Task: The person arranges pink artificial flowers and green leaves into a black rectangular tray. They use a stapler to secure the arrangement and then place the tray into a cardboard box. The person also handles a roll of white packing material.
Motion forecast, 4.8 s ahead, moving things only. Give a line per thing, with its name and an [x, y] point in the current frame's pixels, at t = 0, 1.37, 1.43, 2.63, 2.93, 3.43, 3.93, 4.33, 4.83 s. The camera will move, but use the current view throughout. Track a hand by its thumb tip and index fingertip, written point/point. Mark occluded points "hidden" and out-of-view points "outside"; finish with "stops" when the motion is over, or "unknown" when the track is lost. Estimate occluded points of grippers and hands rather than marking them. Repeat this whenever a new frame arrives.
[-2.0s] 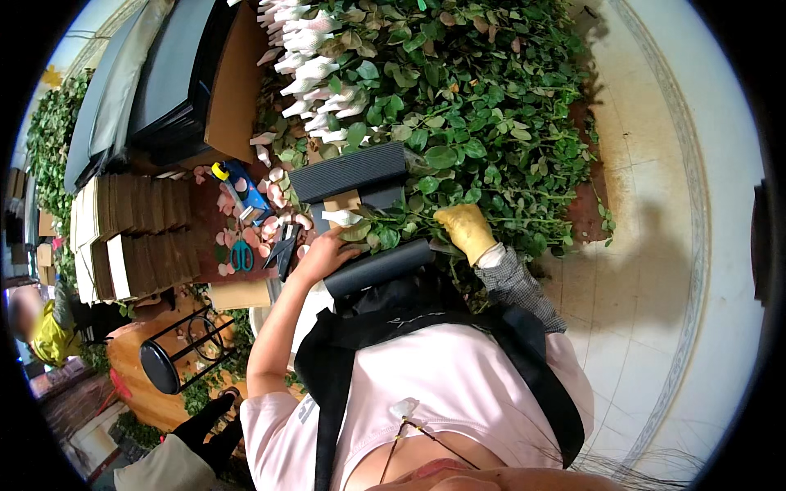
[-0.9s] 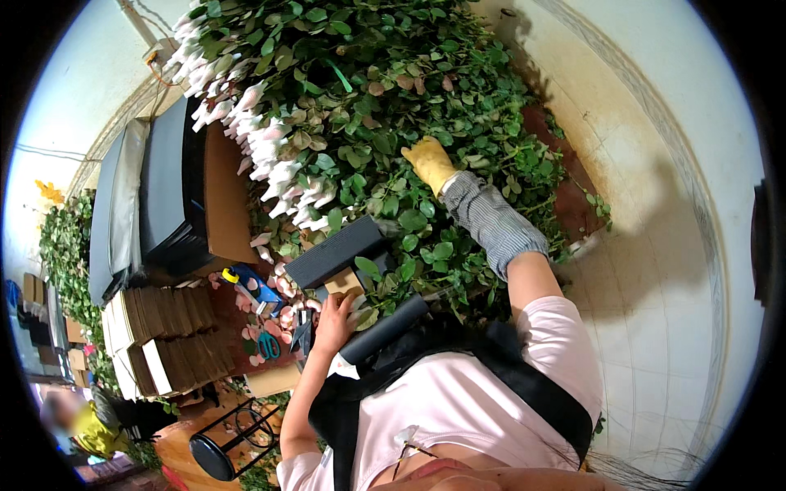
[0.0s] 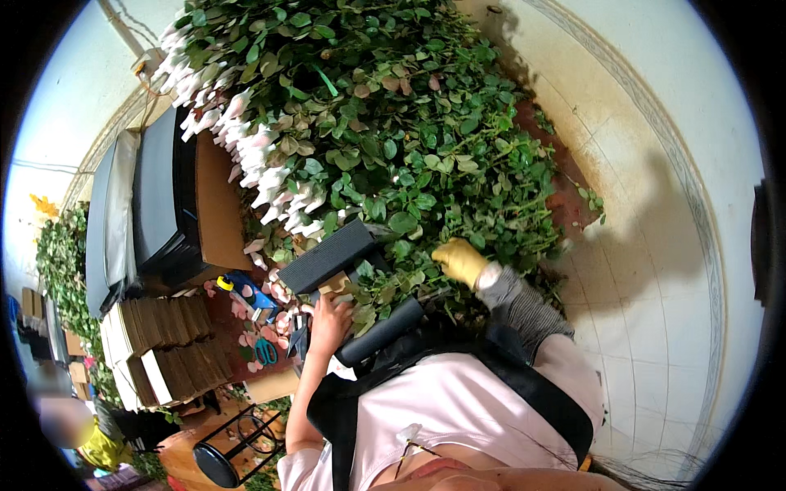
leafy rose with small netted bud: hidden [433, 145] [444, 140] [424, 148] [432, 143] [430, 153] [439, 155] [461, 187] [458, 195]
right hand: [442, 266]/[432, 258] [412, 167]/[405, 160] [411, 153]/[404, 145] [427, 130]/[419, 116] [438, 119]/[438, 101] [452, 150]/[442, 137] [469, 153]/[466, 146] [481, 164]/[477, 152] [311, 33]/[305, 7]

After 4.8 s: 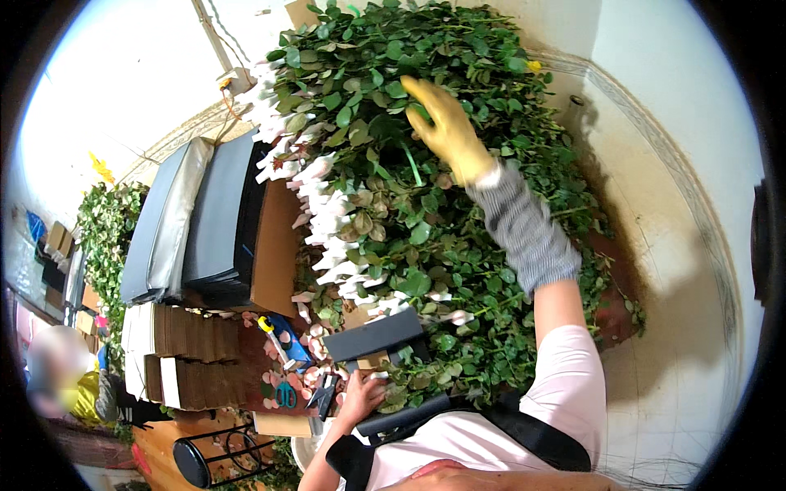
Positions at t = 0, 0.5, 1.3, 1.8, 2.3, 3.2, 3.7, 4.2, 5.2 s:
pink rose with leafy stem: hidden hidden [349, 116] [365, 122] [379, 103] [369, 174] [446, 284] [442, 356] hidden
left hand: [384, 395]/[383, 381] [386, 404]/[387, 388] [390, 392]/[387, 378] [391, 386]/[389, 375] [390, 388]/[388, 375] [391, 389]/[389, 376] [392, 386]/[386, 364] [384, 387]/[382, 365] [380, 386]/[376, 365]
right hand: [411, 112]/[409, 81] [363, 48]/[356, 32] [378, 89]/[357, 77] [400, 86]/[380, 83] [420, 67]/[399, 61] [410, 157]/[400, 148] [506, 264]/[474, 259] [472, 354]/[465, 347] [348, 339]/[349, 334]

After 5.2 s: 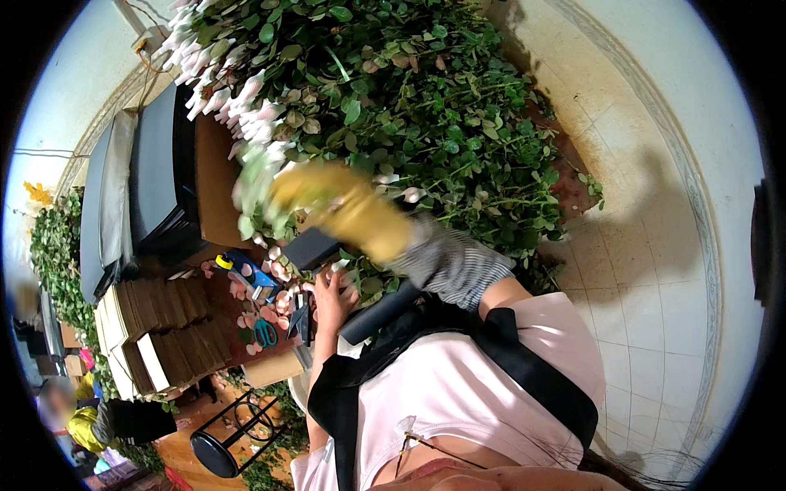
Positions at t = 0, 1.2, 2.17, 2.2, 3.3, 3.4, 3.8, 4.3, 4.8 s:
leafy rose with white netted bud: [273, 190] [563, 137] hidden hidden [490, 141] stops
pink rose with leafy stem: hidden hidden [354, 100] [354, 102] [335, 49] [332, 100] [401, 222] [378, 236] [378, 236]
left hand: [352, 292]/[342, 269] [351, 298]/[342, 275] [355, 297]/[343, 272] [356, 297]/[344, 272] [362, 289]/[349, 267] [364, 287]/[350, 267] [366, 288]/[350, 270] [325, 303]/[331, 306] [345, 303]/[348, 310]
right hand: [302, 212]/[302, 206] [570, 137]/[565, 126] [378, 97]/[376, 92] [380, 97]/[377, 92] [379, 38]/[360, 30] [396, 68]/[376, 62] [444, 208]/[434, 203] [419, 252]/[392, 237] [386, 292]/[387, 286]

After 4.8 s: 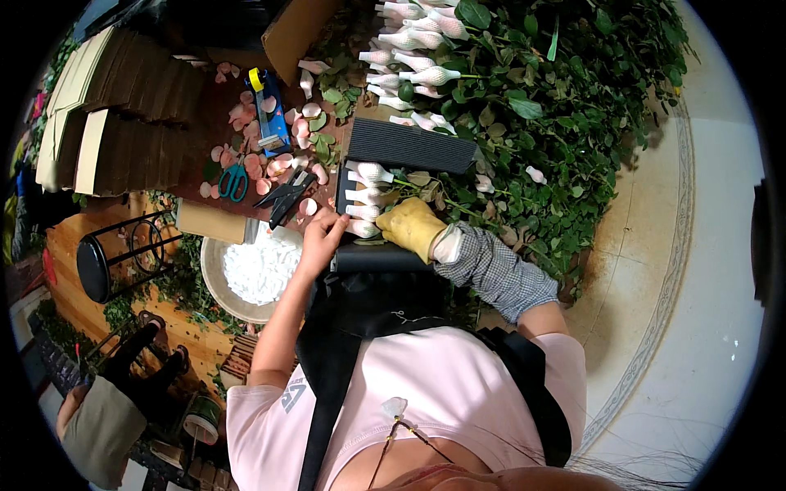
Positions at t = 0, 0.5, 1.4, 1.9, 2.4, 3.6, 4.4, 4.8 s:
left hand: [343, 217]/[339, 224] [369, 209]/[360, 209] [319, 180]/[315, 176] [358, 177]/[353, 171] [379, 185]/[364, 182] [362, 196]/[362, 189] [341, 193]/[334, 190] [362, 202]/[363, 193]
right hand: [387, 235]/[390, 229] [392, 222]/[397, 208] [394, 200]/[398, 190] [402, 185]/[409, 186] [403, 184]/[411, 183] [398, 206]/[402, 201] [401, 211]/[401, 207] [395, 210]/[404, 208]

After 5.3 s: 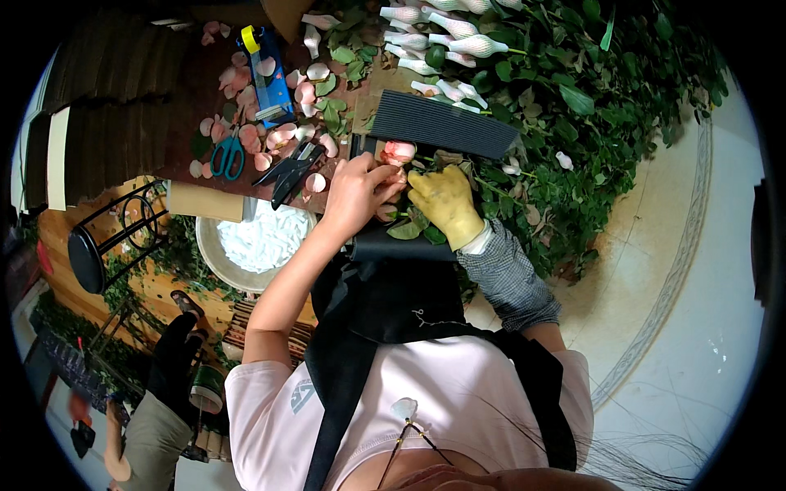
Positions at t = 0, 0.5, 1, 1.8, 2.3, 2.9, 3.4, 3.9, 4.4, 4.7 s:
left hand: [398, 189]/[393, 174] [339, 173]/[335, 165] [379, 188]/[384, 175] [379, 182]/[383, 167] [374, 196]/[382, 184] [352, 174]/[353, 177] [355, 180]/[354, 176] [379, 184]/[370, 179] [376, 162]/[368, 148] [376, 163]/[364, 148]
right hand: [410, 189]/[417, 186] [409, 185]/[418, 184] [406, 183]/[417, 180] [408, 183]/[416, 178] [409, 183]/[415, 177] [405, 197]/[410, 174] [392, 209]/[400, 181] [395, 182]/[404, 161] [402, 171]/[398, 145] [392, 165]/[391, 144]

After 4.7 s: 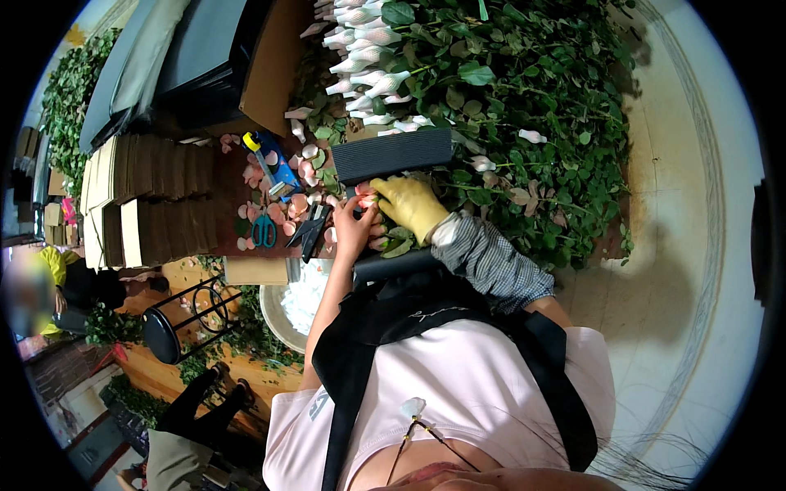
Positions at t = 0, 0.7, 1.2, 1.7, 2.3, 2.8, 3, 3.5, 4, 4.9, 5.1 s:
small brown cardboard piece: hidden hidden hidden hidden hidden [130, 216] [127, 234] [369, 216] [389, 207] [416, 215] [416, 215]
pink rose with leafy stem: hidden hidden hidden hidden hidden hidden hidden hidden hidden [482, 176] [478, 224]
left hand: [375, 206]/[364, 198] [371, 196]/[367, 184] [312, 216]/[292, 203] [376, 213]/[375, 213] [351, 207]/[356, 205] [147, 226]/[134, 233] [159, 235]/[131, 235] [375, 205]/[365, 211] [388, 257]/[374, 230] [380, 229]/[375, 215] [367, 219]/[377, 219]
right hand: [383, 202]/[376, 186] [388, 199]/[379, 180] [389, 201]/[379, 182] [412, 243]/[395, 223] [423, 259]/[392, 217] [397, 208]/[380, 178] [397, 209]/[379, 179] [401, 205]/[396, 194] [378, 224]/[370, 197] [529, 169]/[532, 168] [506, 230]/[504, 223]

